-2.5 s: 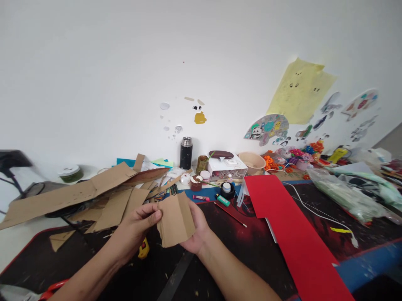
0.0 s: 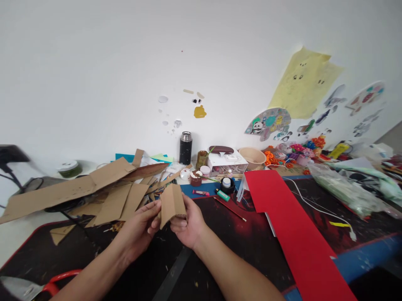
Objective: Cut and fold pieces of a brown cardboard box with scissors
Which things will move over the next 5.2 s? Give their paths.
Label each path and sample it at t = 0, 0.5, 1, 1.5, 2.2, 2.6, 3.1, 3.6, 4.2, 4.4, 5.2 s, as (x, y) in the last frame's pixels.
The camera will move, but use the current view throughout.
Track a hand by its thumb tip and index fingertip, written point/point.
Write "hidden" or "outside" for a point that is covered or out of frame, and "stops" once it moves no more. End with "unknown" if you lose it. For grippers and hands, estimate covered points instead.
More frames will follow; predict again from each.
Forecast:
wide creased cardboard piece: (172, 205) (173, 205) (172, 203) (173, 204) (173, 204) (173, 204) (172, 204) (165, 197) (163, 198) stops
left hand: (167, 202)/(164, 206) (166, 201)/(165, 206) (164, 200)/(162, 205) (165, 200)/(163, 207) (167, 200)/(163, 207) (166, 200)/(163, 206) (165, 200)/(163, 207) (152, 190)/(149, 196) (155, 192)/(152, 191) (158, 195)/(156, 192) (155, 192)/(157, 193)
right hand: (180, 194)/(173, 203) (182, 194)/(176, 205) (181, 193)/(176, 205) (180, 193)/(176, 206) (180, 190)/(175, 205) (180, 191)/(176, 205) (180, 193)/(176, 206) (185, 183)/(183, 199) (182, 187)/(178, 202) (180, 188)/(174, 202) (185, 185)/(179, 195)

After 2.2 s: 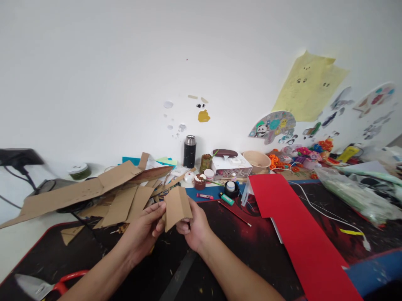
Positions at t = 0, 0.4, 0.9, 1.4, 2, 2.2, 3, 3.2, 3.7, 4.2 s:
wide creased cardboard piece: (177, 207) (177, 207) (177, 207) (170, 200) (168, 201) (169, 204) (169, 203) (166, 202) (143, 183) (109, 188)
left hand: (172, 203)/(168, 210) (171, 203)/(167, 209) (171, 203)/(168, 210) (158, 192)/(154, 199) (160, 195)/(158, 194) (163, 197)/(161, 195) (161, 195)/(163, 196) (162, 201)/(160, 195) (131, 183)/(125, 180) (97, 194)/(83, 202)
right hand: (184, 193)/(179, 208) (184, 194)/(180, 208) (185, 196)/(181, 209) (190, 187)/(187, 202) (187, 190)/(183, 205) (185, 191)/(178, 205) (189, 188)/(183, 198) (186, 190)/(181, 200) (178, 196)/(176, 209) (179, 194)/(177, 208)

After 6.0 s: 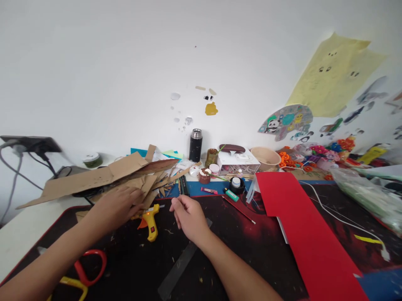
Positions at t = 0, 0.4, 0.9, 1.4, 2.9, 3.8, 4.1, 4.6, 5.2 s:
narrow cardboard strip: (145, 189) (139, 187) (160, 180) (169, 190) (169, 193) (174, 194) (174, 195) (174, 199) (175, 199)
left hand: (143, 202)/(141, 201) (133, 186)/(129, 192) (141, 175)/(137, 185) (154, 183)/(153, 188) (160, 185)/(156, 195) (162, 187)/(160, 191) (164, 186)/(162, 192) (167, 192)/(162, 200) (165, 191)/(169, 189)
right hand: (172, 196)/(171, 210) (170, 202)/(168, 213) (175, 193)/(174, 206) (184, 186)/(187, 195) (191, 181)/(184, 192) (195, 180)/(186, 190) (193, 181)/(184, 190) stops

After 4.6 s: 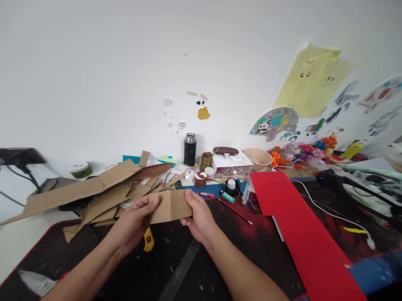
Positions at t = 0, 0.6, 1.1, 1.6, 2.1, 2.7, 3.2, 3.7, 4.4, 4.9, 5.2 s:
narrow cardboard strip: (170, 206) (171, 206) (171, 202) (173, 206) (170, 202) (169, 201) (170, 201) (164, 211) (159, 217) (163, 208) (167, 210)
left hand: (163, 198)/(158, 208) (161, 198)/(165, 196) (161, 195)/(165, 195) (163, 202)/(166, 198) (162, 199)/(160, 206) (166, 202)/(163, 205) (164, 199)/(164, 201) (164, 207)/(163, 208) (167, 201)/(165, 206) (166, 197)/(160, 208) (169, 202)/(163, 212)
right hand: (186, 189)/(180, 199) (188, 188)/(178, 197) (190, 187)/(181, 197) (190, 188)/(181, 199) (188, 186)/(182, 194) (183, 188)/(177, 184) (161, 214)/(165, 195) (155, 234)/(165, 193) (153, 232)/(164, 194) (162, 214)/(171, 187) (168, 207)/(172, 186)

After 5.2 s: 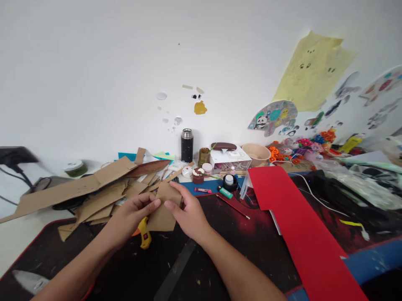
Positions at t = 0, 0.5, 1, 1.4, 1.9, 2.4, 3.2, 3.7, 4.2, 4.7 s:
narrow cardboard strip: (163, 207) (165, 211) (169, 206) (166, 213) (166, 217) (173, 208) (169, 196) (170, 199) (168, 212) (169, 214)
left hand: (164, 199)/(159, 209) (168, 204)/(159, 216) (166, 199)/(156, 215) (157, 198)/(159, 211) (158, 196)/(160, 211) (176, 211)/(174, 213) (157, 196)/(153, 203) (160, 199)/(162, 204) (159, 217)/(167, 183) (161, 222)/(172, 200)
right hand: (164, 204)/(168, 183) (161, 207)/(166, 187) (179, 189)/(172, 197) (174, 196)/(166, 210) (175, 196)/(161, 208) (186, 184)/(178, 195) (188, 181)/(186, 194) (183, 181)/(185, 201) (174, 191)/(179, 208) unknown

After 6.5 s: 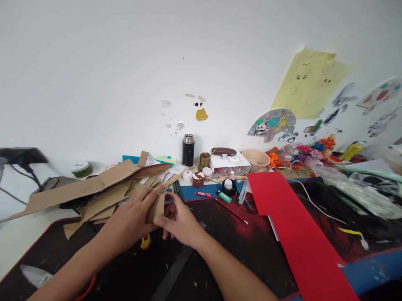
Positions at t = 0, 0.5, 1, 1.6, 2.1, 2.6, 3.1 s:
narrow cardboard strip: (156, 208) (149, 212) (151, 214) (152, 172) (152, 162) (154, 167) (151, 168)
left hand: (154, 217)/(165, 185) (150, 223)/(161, 198) (150, 227)/(163, 197) (153, 180)/(155, 163) (156, 172)/(156, 158) (156, 176)/(158, 159) (154, 176)/(155, 160)
right hand: (152, 220)/(160, 195) (145, 232)/(154, 201) (149, 226)/(157, 196) (162, 204)/(162, 195) (159, 208)/(159, 199) (155, 212)/(156, 202) (150, 218)/(153, 206)

